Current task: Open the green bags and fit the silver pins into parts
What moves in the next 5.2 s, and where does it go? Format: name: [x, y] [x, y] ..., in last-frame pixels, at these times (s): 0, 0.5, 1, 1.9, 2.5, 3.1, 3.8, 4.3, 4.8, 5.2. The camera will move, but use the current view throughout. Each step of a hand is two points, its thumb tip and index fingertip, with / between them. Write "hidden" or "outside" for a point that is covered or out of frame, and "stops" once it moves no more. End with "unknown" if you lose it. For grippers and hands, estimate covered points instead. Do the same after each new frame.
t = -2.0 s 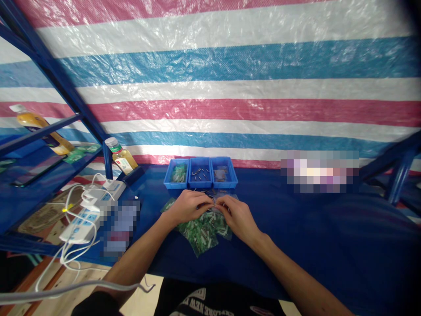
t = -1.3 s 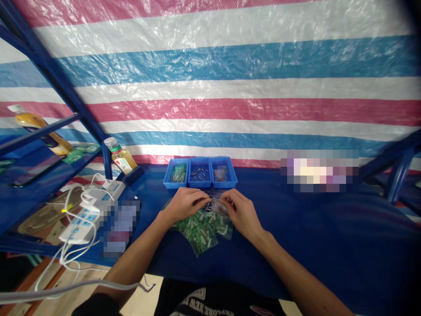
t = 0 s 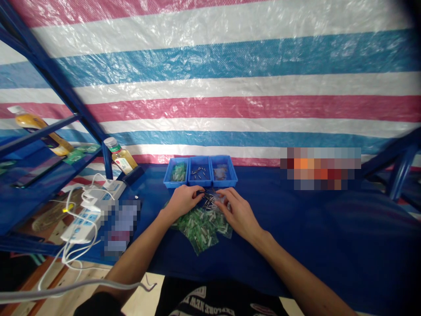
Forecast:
left hand: [203, 195]/[204, 193] [204, 200]/[204, 198] [205, 197]/[205, 196] [213, 205]/[211, 201] [214, 204]/[215, 201] stops
right hand: [218, 202]/[216, 195] [217, 203]/[215, 197] [217, 204]/[214, 198] [216, 205]/[212, 205] [221, 202]/[218, 204] [220, 203]/[217, 205] [220, 203]/[219, 208] [220, 203]/[216, 205] [220, 201]/[219, 206] [223, 198]/[224, 207]

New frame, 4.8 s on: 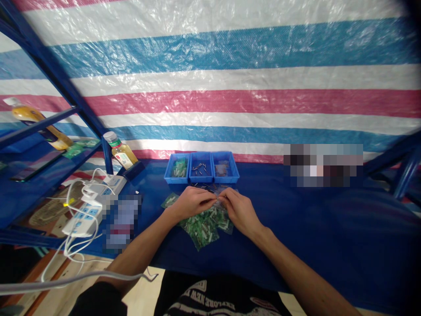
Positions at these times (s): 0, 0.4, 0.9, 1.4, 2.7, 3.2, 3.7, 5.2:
left hand: [215, 202]/[215, 202] [215, 201]/[215, 200] [213, 199]/[213, 198] [213, 200]/[214, 200] [214, 201]/[214, 204] [213, 199]/[214, 199] [212, 196]/[212, 195] [204, 196]/[201, 194]

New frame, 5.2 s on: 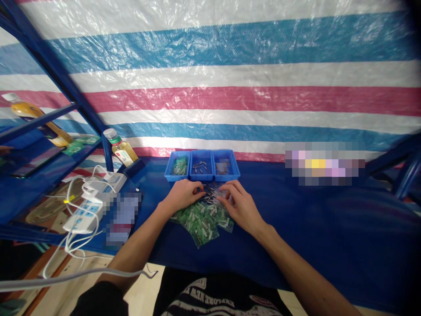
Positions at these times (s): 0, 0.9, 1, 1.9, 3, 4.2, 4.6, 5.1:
left hand: [204, 194]/[201, 192] [198, 189]/[202, 190] [199, 190]/[201, 192] [200, 192]/[200, 195] [208, 196]/[212, 198] [212, 199]/[212, 199] stops

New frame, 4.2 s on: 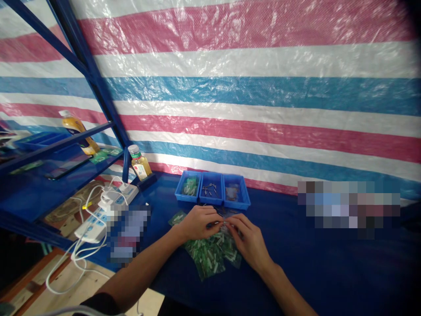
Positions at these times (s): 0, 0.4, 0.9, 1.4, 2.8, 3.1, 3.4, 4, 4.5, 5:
left hand: [222, 225]/[221, 225] [222, 224]/[223, 224] [222, 224]/[222, 224] [222, 222]/[222, 222] [224, 226]/[224, 226] [224, 226]/[224, 226] [223, 224]/[224, 224] [221, 222]/[222, 223] [223, 226]/[224, 226] [219, 215]/[219, 215]
right hand: [230, 226]/[224, 223] [231, 226]/[226, 225] [231, 225]/[226, 225] [235, 222]/[232, 227] [232, 227]/[227, 228] [231, 226]/[227, 228] [232, 224]/[232, 231] [232, 225]/[229, 228] [229, 226]/[226, 227] [236, 221]/[232, 220]

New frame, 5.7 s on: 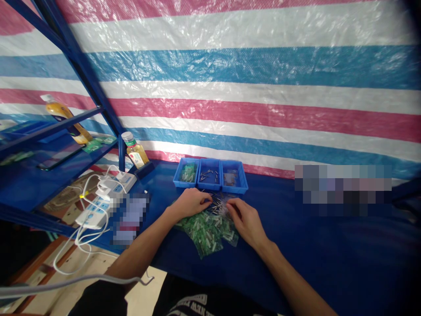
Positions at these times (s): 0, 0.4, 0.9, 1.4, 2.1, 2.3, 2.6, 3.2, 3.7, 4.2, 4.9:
left hand: [211, 203]/[210, 203] [213, 207]/[213, 205] [217, 208]/[218, 208] [217, 208]/[218, 208] [225, 218]/[223, 213] [223, 212]/[222, 214] [221, 211]/[221, 210] [221, 212]/[219, 212] [222, 212]/[213, 216] [221, 208]/[224, 205] [221, 208]/[222, 206]
right hand: [230, 206]/[226, 207] [224, 209]/[226, 206] [221, 214]/[223, 206] [223, 212]/[222, 209] [227, 208]/[230, 209] [224, 213]/[228, 204] [224, 211]/[227, 215] [227, 208]/[227, 214] [230, 207]/[233, 202] [232, 204]/[229, 203] [228, 209]/[223, 208]

